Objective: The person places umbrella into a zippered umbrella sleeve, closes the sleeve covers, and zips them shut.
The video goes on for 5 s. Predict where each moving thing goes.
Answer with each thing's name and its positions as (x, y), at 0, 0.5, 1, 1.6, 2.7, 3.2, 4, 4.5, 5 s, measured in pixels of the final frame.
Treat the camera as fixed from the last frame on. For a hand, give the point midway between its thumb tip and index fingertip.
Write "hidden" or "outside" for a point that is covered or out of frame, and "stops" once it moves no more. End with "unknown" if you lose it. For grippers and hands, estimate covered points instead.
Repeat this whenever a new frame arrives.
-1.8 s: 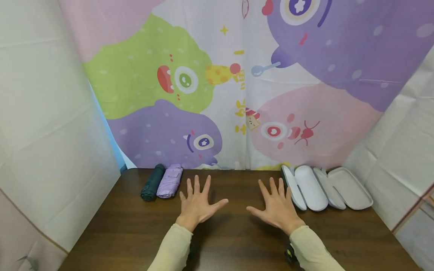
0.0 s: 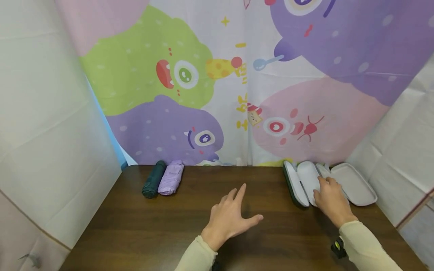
green zippered umbrella case with pale lining: (303, 183) (305, 184) (305, 184) (294, 188) (278, 191) (272, 195) (265, 200) (260, 205) (260, 209)
left hand: (250, 195) (261, 201) (261, 203) (258, 201) (254, 201) (248, 198) (244, 195) (239, 198) (238, 202)
right hand: (311, 182) (319, 190) (320, 193) (312, 196) (293, 196) (286, 198) (279, 204) (275, 206) (270, 202)

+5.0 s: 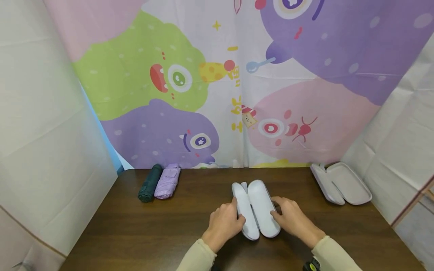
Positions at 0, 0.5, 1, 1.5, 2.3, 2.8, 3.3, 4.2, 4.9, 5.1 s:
green zippered umbrella case with pale lining: (256, 210) (254, 211) (251, 212) (248, 213) (245, 216) (244, 218) (244, 220) (242, 221) stops
left hand: (235, 203) (233, 204) (230, 206) (225, 206) (223, 208) (222, 209) (221, 209) (220, 208) (184, 190) (174, 186)
right hand: (266, 203) (265, 198) (263, 201) (259, 204) (255, 206) (256, 209) (255, 212) stops

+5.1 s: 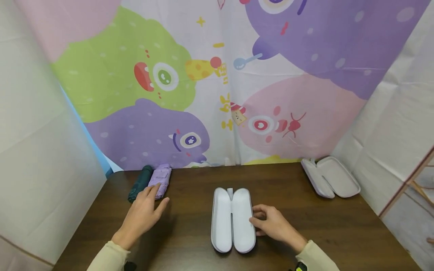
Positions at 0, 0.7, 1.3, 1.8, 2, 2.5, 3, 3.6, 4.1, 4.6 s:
dark green folded umbrella: (140, 183) (140, 183) (140, 183) (141, 183) (141, 183) (141, 184) (141, 185) (137, 191) (134, 196) (131, 200)
left hand: (165, 187) (151, 178) (143, 168) (139, 171) (138, 176) (139, 180) (139, 183) (137, 189) (135, 191) (130, 192)

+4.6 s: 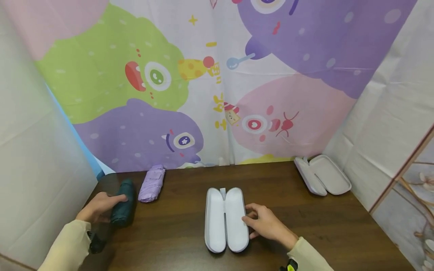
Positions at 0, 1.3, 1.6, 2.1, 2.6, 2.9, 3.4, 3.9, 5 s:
dark green folded umbrella: (123, 202) (151, 197) (160, 198) (177, 199) (199, 202) (205, 204) (209, 210) (207, 216) (211, 219)
left hand: (123, 194) (154, 193) (163, 195) (180, 193) (199, 196) (204, 199) (209, 205) (206, 212) (196, 206)

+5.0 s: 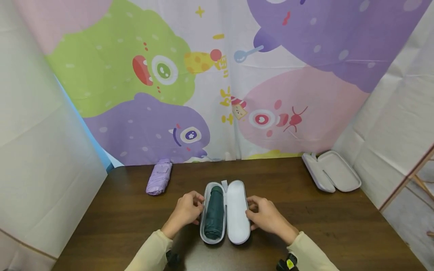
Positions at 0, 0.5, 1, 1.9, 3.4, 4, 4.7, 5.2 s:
left hand: (203, 201) (204, 202) (207, 204) (208, 203) (210, 202) (210, 202) (211, 187) (220, 189)
right hand: (242, 202) (243, 202) (239, 197) (238, 201) (226, 207) (223, 209) stops

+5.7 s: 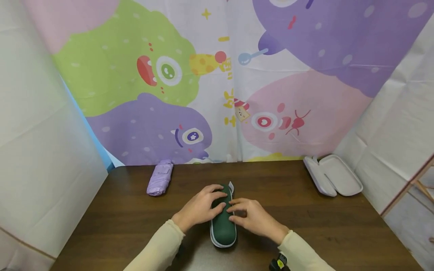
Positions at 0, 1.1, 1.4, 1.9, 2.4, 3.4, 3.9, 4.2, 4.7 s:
right hand: (225, 211) (229, 198) (228, 200) (227, 200) (228, 199) (230, 202) (230, 206) (230, 209) (230, 212)

